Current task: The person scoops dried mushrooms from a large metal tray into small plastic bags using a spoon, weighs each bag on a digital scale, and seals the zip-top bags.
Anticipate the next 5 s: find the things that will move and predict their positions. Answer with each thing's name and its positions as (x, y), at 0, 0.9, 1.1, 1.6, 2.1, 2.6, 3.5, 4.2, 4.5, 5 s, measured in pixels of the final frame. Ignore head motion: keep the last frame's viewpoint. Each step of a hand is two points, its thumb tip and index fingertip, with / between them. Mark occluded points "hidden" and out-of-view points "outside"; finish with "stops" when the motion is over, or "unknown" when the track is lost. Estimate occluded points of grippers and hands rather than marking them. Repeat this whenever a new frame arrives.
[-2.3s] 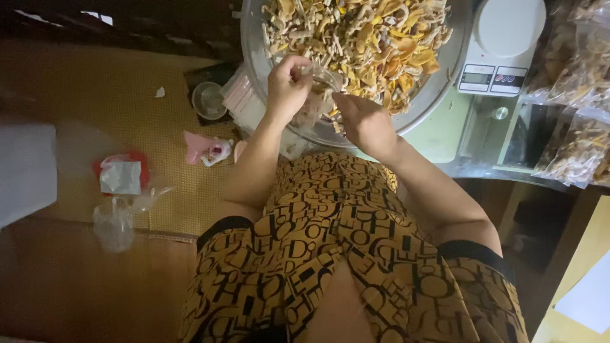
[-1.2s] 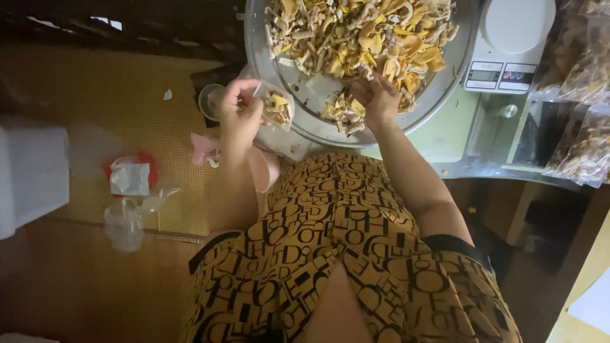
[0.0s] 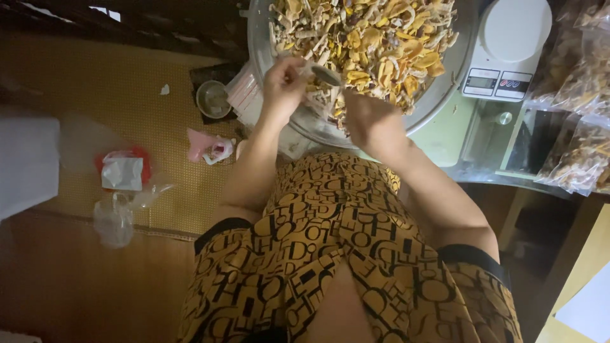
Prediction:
clear zip-top bag of dried mushrooms: (319, 93) (276, 103) (290, 106) (339, 100) (336, 99) (336, 105) (491, 37) (479, 25) (479, 25) (469, 34)
metal spoon: (334, 81) (377, 107) (359, 119) (400, 95) (397, 88) (351, 119) (309, 107) stops
left hand: (310, 76)/(307, 69) (263, 86)/(259, 88) (280, 84)/(279, 75) (327, 91)/(326, 65) (328, 89)/(322, 59) (318, 91)/(320, 57) (386, 119)/(395, 94) (346, 121)/(343, 99) (347, 123)/(347, 101) (354, 130)/(354, 113)
right hand: (357, 99)/(344, 96) (397, 107)/(392, 101) (397, 108)/(393, 106) (434, 102)/(426, 97) (418, 108)/(415, 98) (378, 121)/(380, 115) (472, 68)/(481, 55) (421, 114)/(419, 105) (433, 96)/(427, 90) (442, 73)/(441, 75)

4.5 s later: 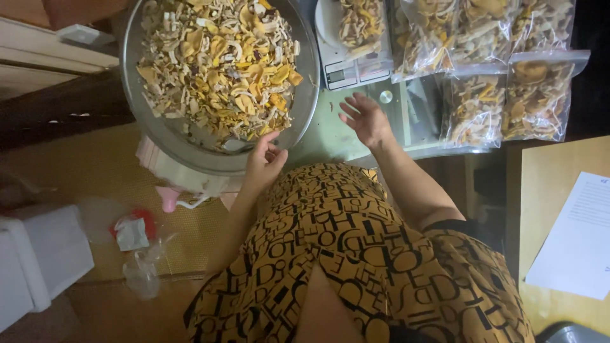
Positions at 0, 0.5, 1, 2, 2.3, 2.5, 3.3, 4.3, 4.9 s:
clear zip-top bag of dried mushrooms: (362, 29) (356, 38) (300, 160) (289, 164) (297, 165) (300, 167) (290, 183) (295, 167) (295, 161)
left hand: (287, 153)/(279, 134) (296, 157)/(291, 141) (314, 156)/(296, 117) (290, 148)/(294, 141) (295, 151)/(298, 145) (302, 155)/(304, 149) (307, 163)/(307, 158) (295, 156)/(297, 156) (285, 143)/(286, 139)
right hand: (360, 98)/(355, 92) (361, 74)/(361, 75) (338, 131)/(329, 132) (321, 141)/(326, 131) (329, 141)/(333, 135) (331, 141)/(336, 137) (319, 158)/(323, 157) (327, 144)/(333, 147) (316, 142)/(318, 143)

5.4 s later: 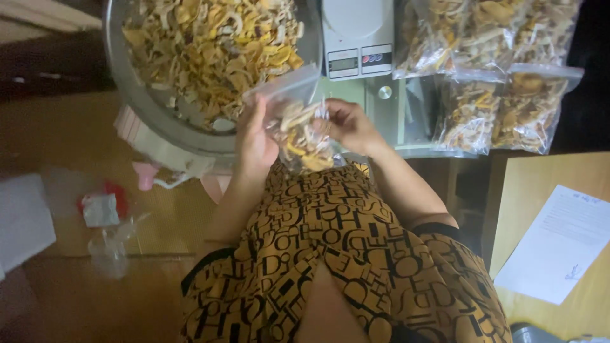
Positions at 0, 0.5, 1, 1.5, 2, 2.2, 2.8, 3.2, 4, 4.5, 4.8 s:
clear zip-top bag of dried mushrooms: (298, 124) (275, 114) (274, 120) (334, 103) outside outside outside (479, 58) stops
metal spoon: (227, 125) (227, 125) (227, 125) (227, 125) (227, 125) (227, 125) (227, 125) (227, 125) (257, 117) (240, 123) (261, 127)
left hand: (264, 89)/(278, 93) (309, 110)/(303, 103) (292, 96)/(302, 95) (300, 93)/(310, 94) (282, 83)/(294, 82) (286, 82)/(297, 80) (269, 98)/(276, 92) (228, 141)/(231, 141) (187, 123)/(184, 121) (192, 127)/(186, 120) (187, 135)/(184, 135)
right hand: (314, 124)/(308, 115) (309, 133)/(318, 107) (315, 128)/(321, 108) (339, 117)/(342, 97) (606, 23)/(606, 16) outside outside (354, 102)/(351, 86) (312, 114)/(316, 110) (278, 115)/(277, 110) (306, 112)/(308, 111)

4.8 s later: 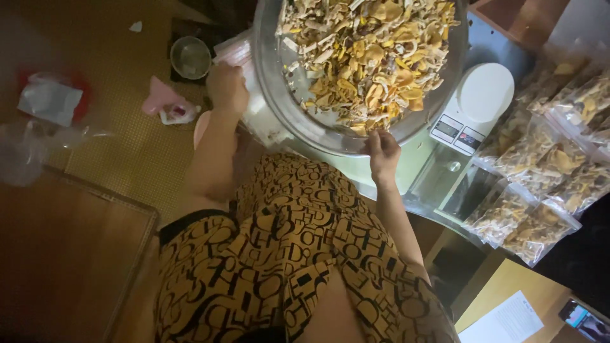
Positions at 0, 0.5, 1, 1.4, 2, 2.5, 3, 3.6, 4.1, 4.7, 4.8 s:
metal spoon: (345, 129) (356, 124) (357, 117) (357, 117) (357, 117) (357, 117) (357, 117) (342, 116) (361, 107) stops
small clear zip-top bag: (243, 69) (253, 60) (321, 122) (320, 122) (318, 122) (324, 131) (303, 129) (305, 123) (304, 124) (316, 114) (317, 114)
left hand: (239, 80)/(235, 78) (256, 99)/(258, 77) (329, 145)/(329, 141) (335, 144)/(334, 140) (335, 141)/(333, 141) (327, 140)/(330, 118) (291, 126)/(297, 118) (295, 119)/(296, 111) (291, 121)/(295, 107) (303, 111)/(304, 97) (304, 110)/(305, 97)
right hand: (374, 134)/(371, 132) (373, 136)/(373, 129) (335, 144)/(335, 131) (335, 150)/(331, 136) (336, 152)/(337, 132) (329, 142)/(330, 133) (369, 124)/(375, 122) (353, 113)/(349, 121) (373, 110)/(371, 112) (382, 102)/(378, 104) (384, 107)/(380, 110)

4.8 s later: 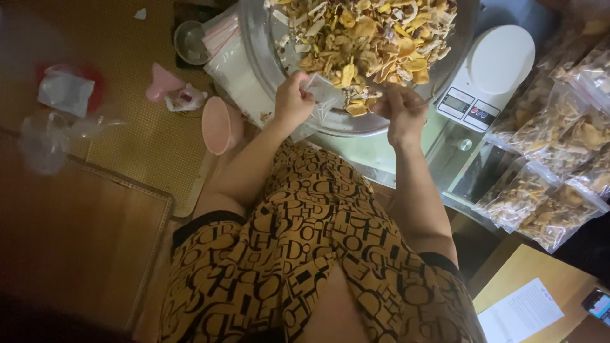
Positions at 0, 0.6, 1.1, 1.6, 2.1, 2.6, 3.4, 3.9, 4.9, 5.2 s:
metal spoon: (369, 84) (364, 99) (385, 113) (387, 84) (383, 78) (363, 94) (385, 80) (386, 76) (394, 97) (355, 110)
small clear zip-top bag: (322, 98) (324, 98) (299, 99) (320, 101) (330, 96) (329, 97) (305, 103) (319, 99) (307, 90) (289, 89)
left hand: (309, 95)/(309, 81) (310, 95)/(310, 79) (285, 100)/(286, 83) (309, 97)/(310, 83) (322, 88)/(322, 77) (322, 87)/(319, 78) (294, 94)/(294, 79) (307, 91)/(307, 78) (296, 78)/(292, 67) (271, 87)/(271, 69)
right hand: (393, 87)/(388, 91) (380, 123)/(375, 117) (403, 116)/(400, 118) (410, 85)/(407, 85) (414, 83)/(410, 83) (374, 115)/(372, 113) (403, 79)/(399, 82) (410, 78)/(406, 76) (419, 102)/(412, 100) (378, 103)/(374, 102)

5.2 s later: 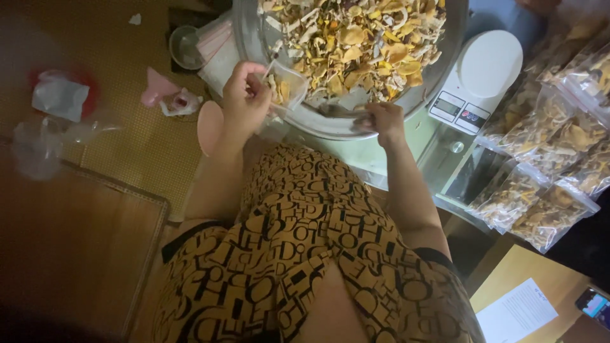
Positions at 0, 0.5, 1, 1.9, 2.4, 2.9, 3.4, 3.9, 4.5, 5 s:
metal spoon: (348, 112) (362, 79) (377, 78) (378, 105) (383, 78) (358, 97) (419, 116) (392, 91) (396, 72) (391, 82)
small clear zip-top bag: (283, 91) (296, 94) (319, 91) (302, 93) (311, 97) (329, 97) (300, 97) (303, 96) (313, 94) (332, 91)
left hand: (265, 90)/(265, 72) (280, 88)/(279, 77) (310, 79)/(307, 69) (288, 90)/(288, 73) (295, 90)/(298, 75) (309, 90)/(311, 75) (282, 88)/(282, 72) (287, 89)/(287, 73) (294, 87)/(297, 73) (319, 84)/(321, 68)
right hand: (371, 106)/(366, 105) (384, 82)/(378, 81) (409, 84)/(404, 79) (404, 104)/(401, 104) (408, 86)/(404, 84) (378, 108)/(368, 115) (441, 121)/(435, 118) (410, 90)/(404, 90) (408, 76)/(407, 78) (426, 84)/(418, 84)

